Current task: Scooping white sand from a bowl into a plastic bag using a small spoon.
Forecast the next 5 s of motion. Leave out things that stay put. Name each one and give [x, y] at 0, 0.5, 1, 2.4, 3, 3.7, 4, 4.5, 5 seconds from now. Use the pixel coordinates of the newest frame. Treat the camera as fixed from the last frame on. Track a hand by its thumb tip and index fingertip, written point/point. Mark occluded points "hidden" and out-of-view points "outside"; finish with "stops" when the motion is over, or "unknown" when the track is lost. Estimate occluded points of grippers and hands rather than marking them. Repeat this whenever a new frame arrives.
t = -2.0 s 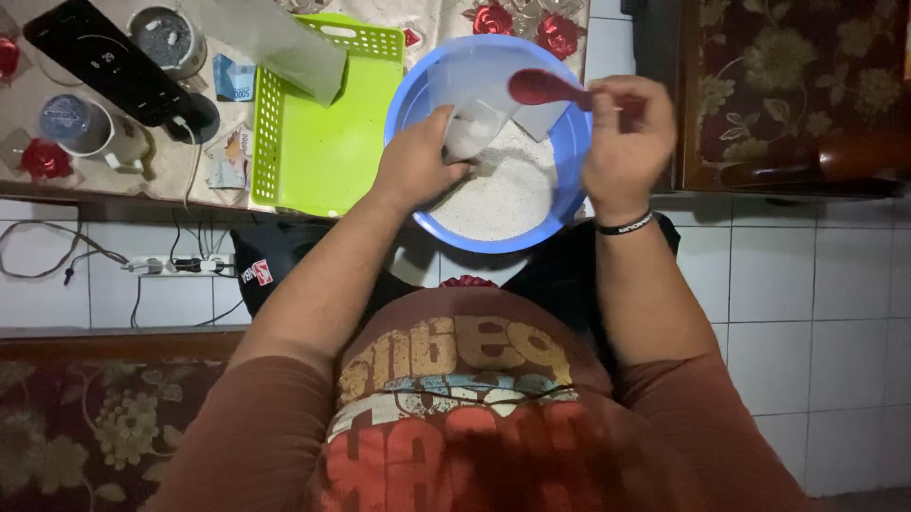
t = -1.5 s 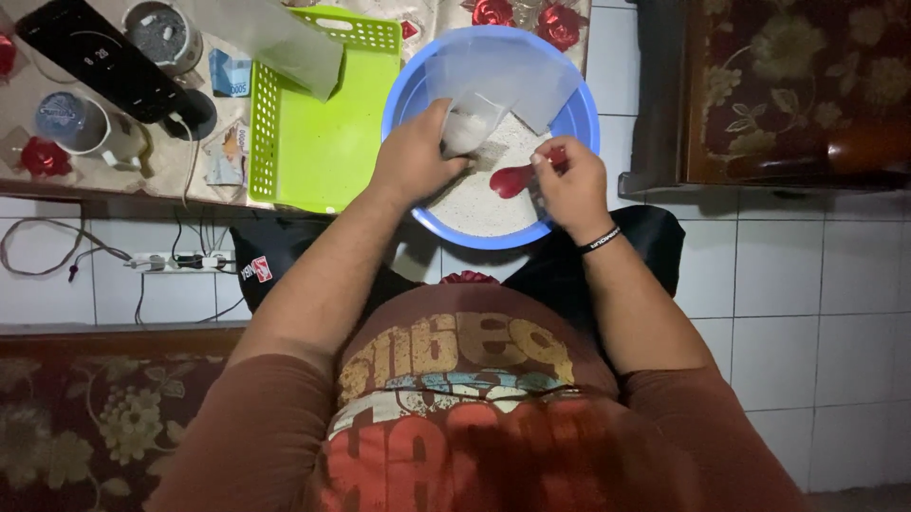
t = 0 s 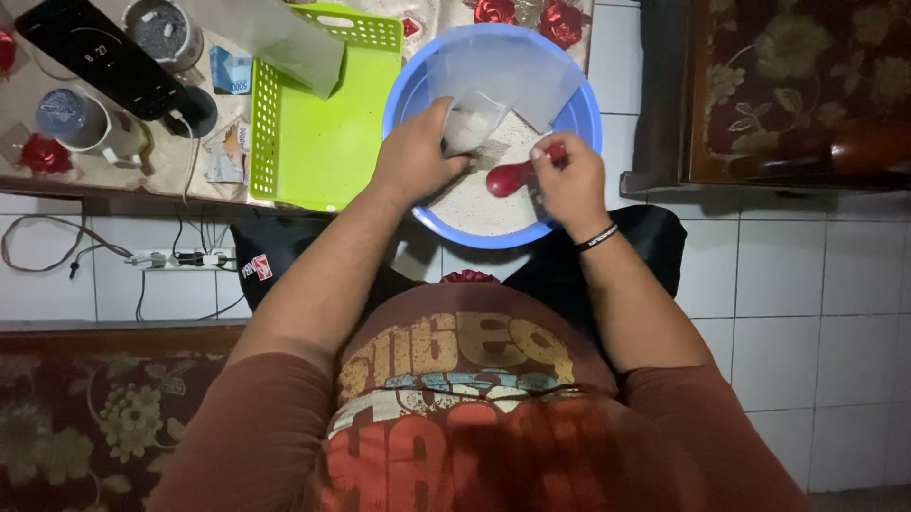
small red plastic spoon: [525, 171] [543, 158] [546, 91] [533, 171] [538, 165] [510, 129] [507, 124] [522, 121] [514, 115]
right hand: [537, 154]/[539, 149] [577, 132]/[576, 133] [574, 92]/[578, 87] [547, 157]/[543, 152] [545, 152]/[542, 146] [501, 122]/[497, 118] [503, 135]/[500, 130] [523, 137]/[519, 131] [510, 136]/[507, 132]

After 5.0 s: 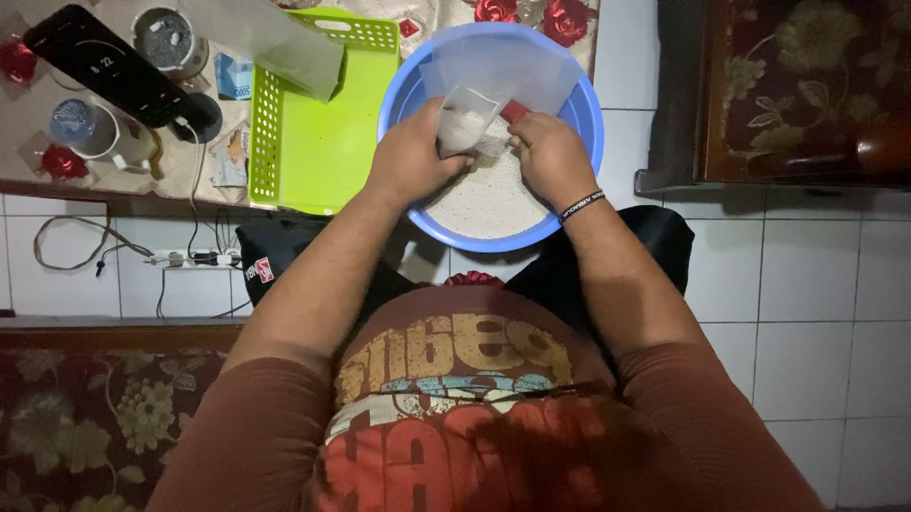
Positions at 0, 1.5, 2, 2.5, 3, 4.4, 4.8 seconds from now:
small red plastic spoon: [515, 114] [507, 126] [548, 133] [536, 118] [536, 152] [518, 159] [552, 149]
right hand: [511, 135]/[508, 131] [514, 129]/[502, 119] [562, 118]/[556, 117] [531, 125]/[530, 123] [547, 131]/[544, 134] [521, 150]/[519, 151] [564, 121]/[557, 126]

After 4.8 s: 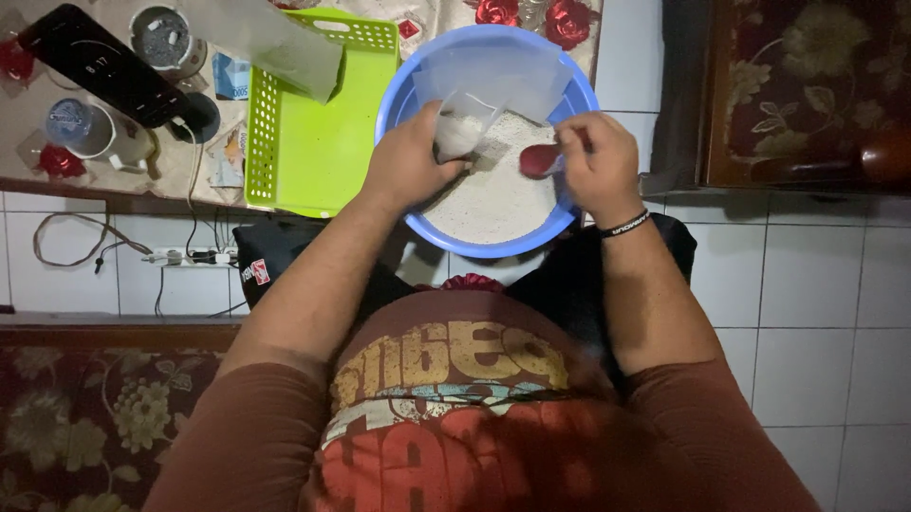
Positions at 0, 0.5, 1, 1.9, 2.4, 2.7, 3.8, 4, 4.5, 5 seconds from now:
small red plastic spoon: [552, 154] [534, 165] [541, 155] [571, 128] [520, 165] [516, 169] [540, 158] [527, 168] [550, 143] [550, 90]
right hand: [565, 126]/[558, 131] [544, 132]/[539, 133] [578, 117]/[564, 122] [613, 92]/[602, 94] [535, 127]/[527, 132] [532, 129]/[523, 135] [555, 126]/[546, 124] [534, 137]/[527, 136] [594, 97]/[577, 101] [601, 101]/[591, 90]

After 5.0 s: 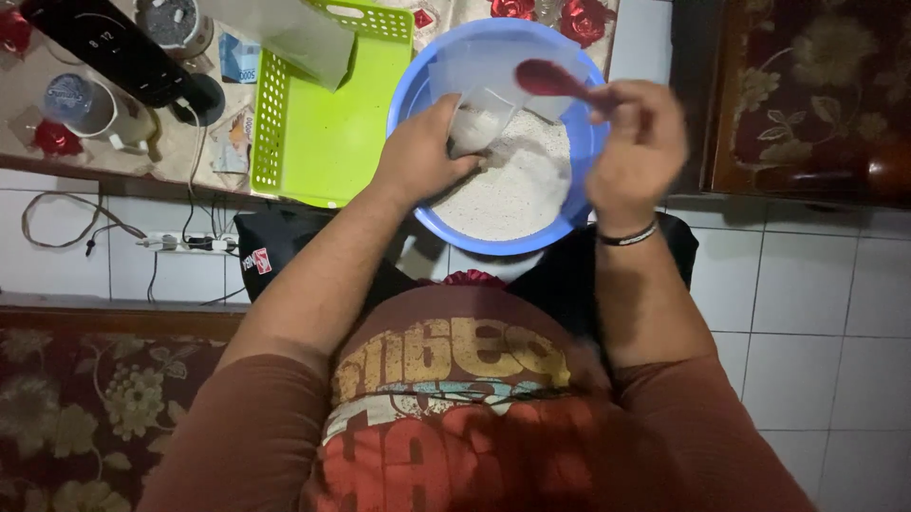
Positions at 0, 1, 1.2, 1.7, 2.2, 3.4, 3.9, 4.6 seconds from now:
small red plastic spoon: [575, 88] [539, 162] [580, 137] [553, 101] [557, 162] [555, 177] [568, 160] [526, 128]
small clear plastic bag: [480, 122] [480, 122] [479, 123] [478, 122] [482, 120] [482, 123] [463, 118] [452, 113]
left hand: [478, 163]/[462, 100] [478, 162]/[464, 98] [481, 162]/[463, 99] [485, 166]/[463, 97] [485, 164]/[463, 103] [479, 164]/[460, 94] [476, 155]/[447, 104] [463, 148]/[435, 96]
right hand: [628, 102]/[616, 90] [563, 123]/[554, 125] [639, 95]/[619, 96] [591, 122]/[577, 110] [574, 158]/[567, 156] [551, 184]/[547, 176] [567, 168]/[561, 163] [527, 134]/[524, 128]

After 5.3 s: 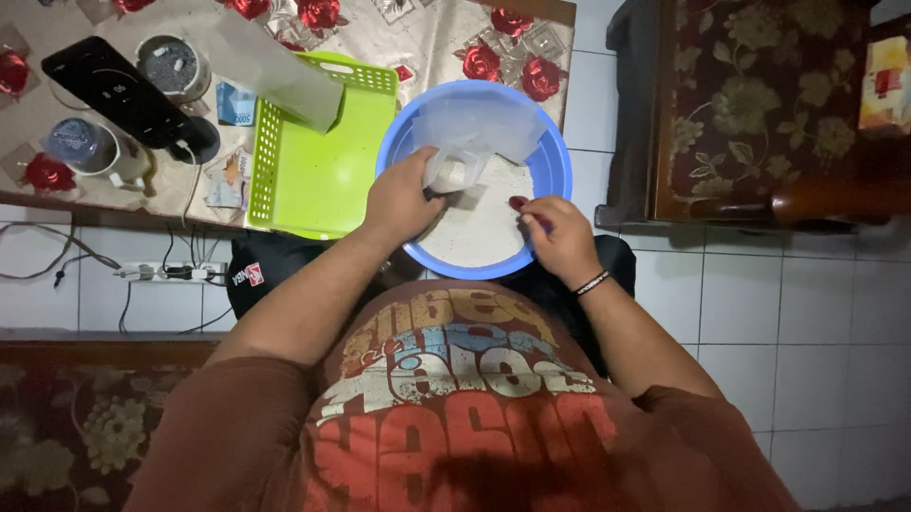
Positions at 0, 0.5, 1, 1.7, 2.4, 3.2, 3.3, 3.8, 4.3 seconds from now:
small red plastic spoon: [527, 209] [523, 202] [513, 201] [505, 201] [515, 200] [565, 171] [541, 171] [519, 198] [526, 208]
right hand: [524, 216]/[521, 210] [528, 208]/[520, 203] [517, 203]/[511, 199] [509, 202]/[501, 200] [516, 203]/[510, 199] [596, 160]/[595, 159] [558, 173]/[559, 171] [524, 199]/[521, 194] [543, 194]/[536, 192]

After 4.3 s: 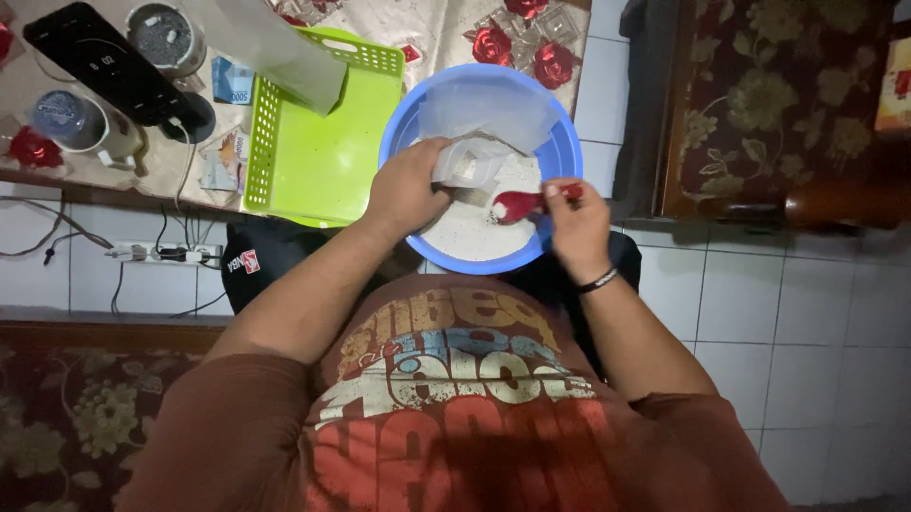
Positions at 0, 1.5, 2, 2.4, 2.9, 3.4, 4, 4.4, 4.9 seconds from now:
small red plastic spoon: [534, 202] [565, 181] [568, 151] [488, 209] [551, 188] [560, 153] [515, 206] [538, 187] [490, 210]
small clear plastic bag: [468, 165] [469, 166] [470, 165] [471, 165] [469, 164] [470, 165] [445, 147] [451, 152] [459, 158]
left hand: [450, 191]/[449, 142] [447, 192]/[448, 143] [442, 192]/[448, 142] [444, 190]/[448, 142] [443, 191]/[447, 142] [445, 193]/[447, 141] [455, 177]/[425, 145] [460, 184]/[436, 138] [459, 187]/[443, 139]
right hand: [552, 188]/[545, 186] [587, 169]/[581, 166] [583, 146]/[583, 146] [481, 234]/[485, 233] [580, 176]/[575, 172] [580, 152]/[583, 151] [525, 201]/[522, 193] [549, 181]/[547, 173] [488, 223]/[487, 221]

